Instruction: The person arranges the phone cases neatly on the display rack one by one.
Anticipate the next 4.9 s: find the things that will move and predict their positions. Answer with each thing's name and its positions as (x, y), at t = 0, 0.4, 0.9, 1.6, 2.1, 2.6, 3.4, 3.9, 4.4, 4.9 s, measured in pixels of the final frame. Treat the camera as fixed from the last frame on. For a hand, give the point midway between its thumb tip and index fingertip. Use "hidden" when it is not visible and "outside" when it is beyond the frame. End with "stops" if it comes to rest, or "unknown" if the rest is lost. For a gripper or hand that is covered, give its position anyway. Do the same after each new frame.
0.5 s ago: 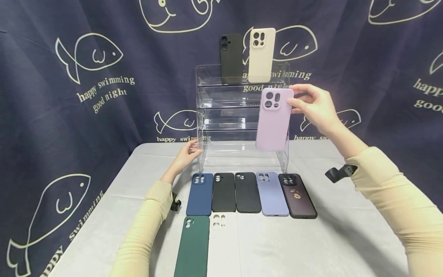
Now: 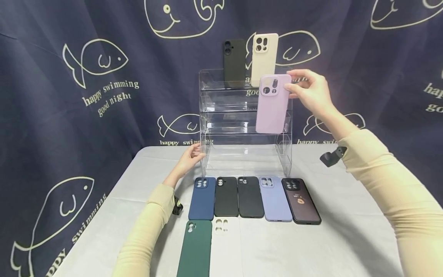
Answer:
lilac phone case: (273, 104) (270, 89) (269, 80) (264, 84) stops
right hand: (291, 80) (288, 65) (288, 58) (282, 62) (282, 69) (287, 75) (281, 99) (278, 124) (267, 150) (254, 175)

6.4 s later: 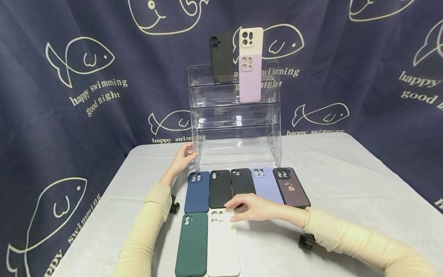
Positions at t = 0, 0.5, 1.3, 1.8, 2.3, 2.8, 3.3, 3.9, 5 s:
white phone case: (224, 241) (224, 243) (225, 242) (229, 229) (235, 209) (243, 191) (244, 165) (243, 134) (232, 92)
left hand: (200, 149) (200, 149) (200, 149) (200, 149) (200, 146) (199, 138) stops
right hand: (232, 214) (235, 220) (240, 224) (242, 204) (248, 185) (256, 167) (258, 141) (257, 109) (247, 66)

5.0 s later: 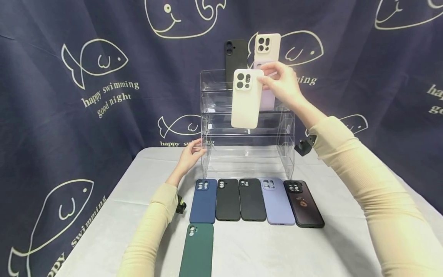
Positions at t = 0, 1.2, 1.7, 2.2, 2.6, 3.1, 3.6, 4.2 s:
white phone case: (246, 99) (238, 77) (238, 84) stops
right hand: (264, 73) (254, 53) (251, 61) (256, 65) (263, 71) (280, 81) (291, 100) (302, 127)

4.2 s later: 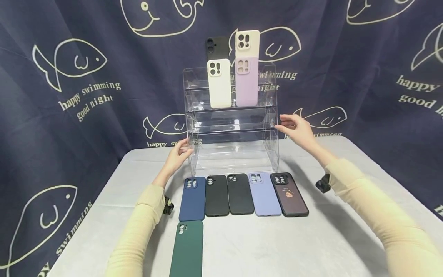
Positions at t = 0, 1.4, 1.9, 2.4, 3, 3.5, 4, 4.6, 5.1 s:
dark green phone case: (188, 250) (188, 250) (188, 250) (188, 250) (188, 250) (188, 250) (188, 250) (188, 250) (185, 259)
left hand: (194, 144) (194, 146) (194, 147) (194, 150) (192, 164) (192, 176) (187, 195) (188, 217) (187, 232)
right hand: (283, 121) (281, 148) stops

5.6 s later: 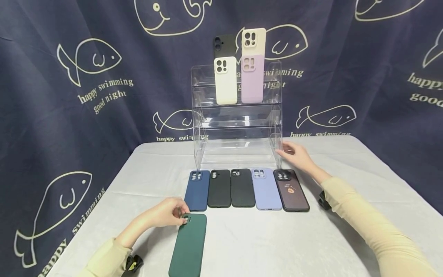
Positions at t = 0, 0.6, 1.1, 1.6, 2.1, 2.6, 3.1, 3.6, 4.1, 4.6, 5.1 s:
dark green phone case: (188, 245) (197, 223) (205, 210) (214, 195) (228, 171) (237, 151) (244, 132) (242, 113) (243, 93) (251, 98) (253, 102)
left hand: (190, 220) (199, 197) (206, 183) (212, 171) (224, 149) (232, 129) (237, 112) (234, 92) (236, 75) (245, 80) (247, 87)

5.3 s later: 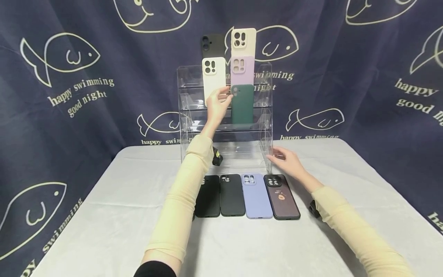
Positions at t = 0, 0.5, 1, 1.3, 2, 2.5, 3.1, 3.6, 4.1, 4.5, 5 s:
left hand: (234, 90) (226, 96) (217, 106) (211, 112) (201, 129) (189, 143) (178, 152) (176, 163) (180, 171) (184, 177) (185, 182)

